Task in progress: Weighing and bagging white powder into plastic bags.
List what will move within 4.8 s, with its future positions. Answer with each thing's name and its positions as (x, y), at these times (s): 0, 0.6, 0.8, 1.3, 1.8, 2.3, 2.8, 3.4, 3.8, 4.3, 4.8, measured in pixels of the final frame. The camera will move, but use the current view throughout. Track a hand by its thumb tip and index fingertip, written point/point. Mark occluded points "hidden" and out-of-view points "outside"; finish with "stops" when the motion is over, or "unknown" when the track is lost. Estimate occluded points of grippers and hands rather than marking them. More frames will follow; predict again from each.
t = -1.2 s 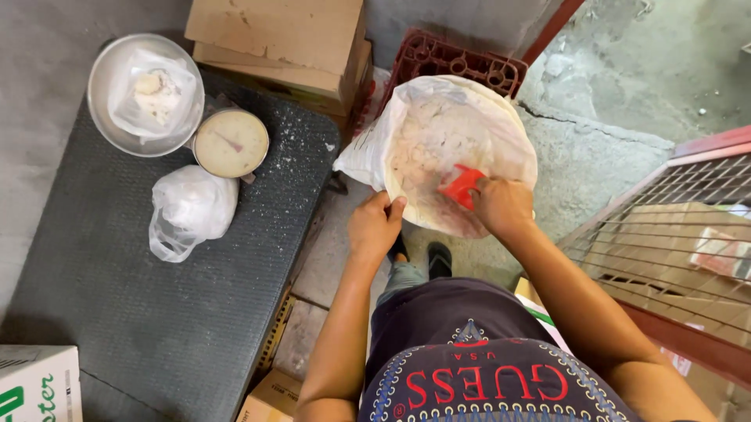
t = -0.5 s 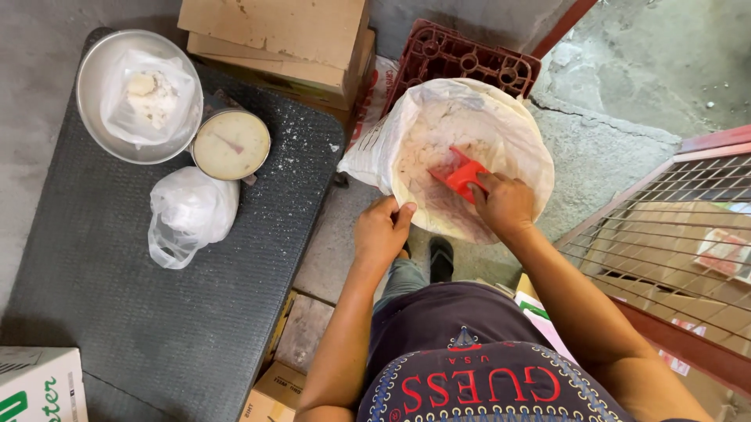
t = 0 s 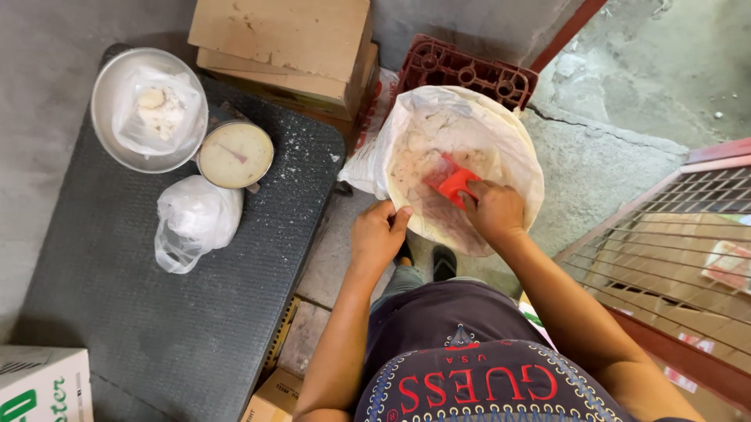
red plastic scoop: (455, 183) (463, 183) (471, 188) (474, 204) (370, 188) (219, 159) (147, 129) (125, 139) (129, 122) (282, 154) (430, 169)
left hand: (410, 209)/(394, 220) (414, 211)/(397, 223) (419, 209)/(402, 218) (420, 224)/(407, 228) (277, 240)/(273, 250) (169, 220)/(160, 215) (182, 163)/(162, 148) (169, 170)/(150, 158) (135, 190)/(104, 174) (212, 224)/(192, 203) (316, 210)/(306, 186)
right hand: (462, 195)/(469, 189) (477, 192)/(481, 182) (491, 199)/(495, 186) (504, 214)/(513, 199) (399, 196)/(409, 180) (237, 153)/(239, 133) (159, 119)/(143, 98) (135, 133)/(128, 118) (150, 116)/(142, 97) (307, 155)/(309, 150) (469, 189)/(473, 181)

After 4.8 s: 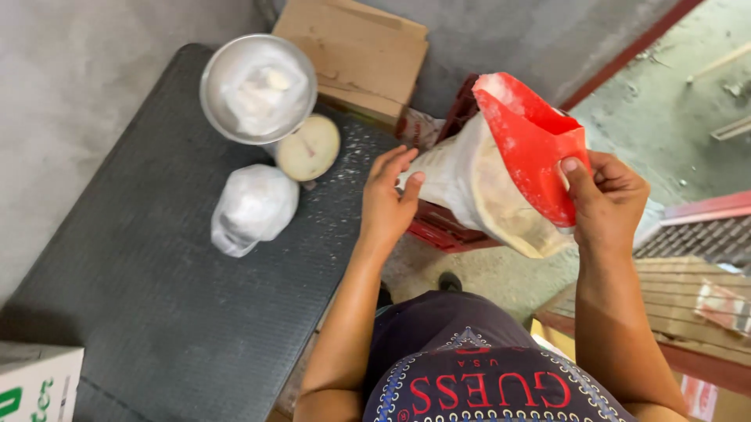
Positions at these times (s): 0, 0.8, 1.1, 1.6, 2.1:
red plastic scoop: (530, 145) (524, 187) (513, 169) (493, 156) (484, 152)
left hand: (421, 174)/(415, 151) (476, 167)/(458, 138) (466, 165)/(447, 143) (468, 148)/(457, 140) (470, 148)/(462, 142)
right hand: (571, 160)/(573, 155) (542, 197)/(544, 186) (527, 184)/(528, 173) (504, 172)/(508, 160) (494, 163)/(498, 154)

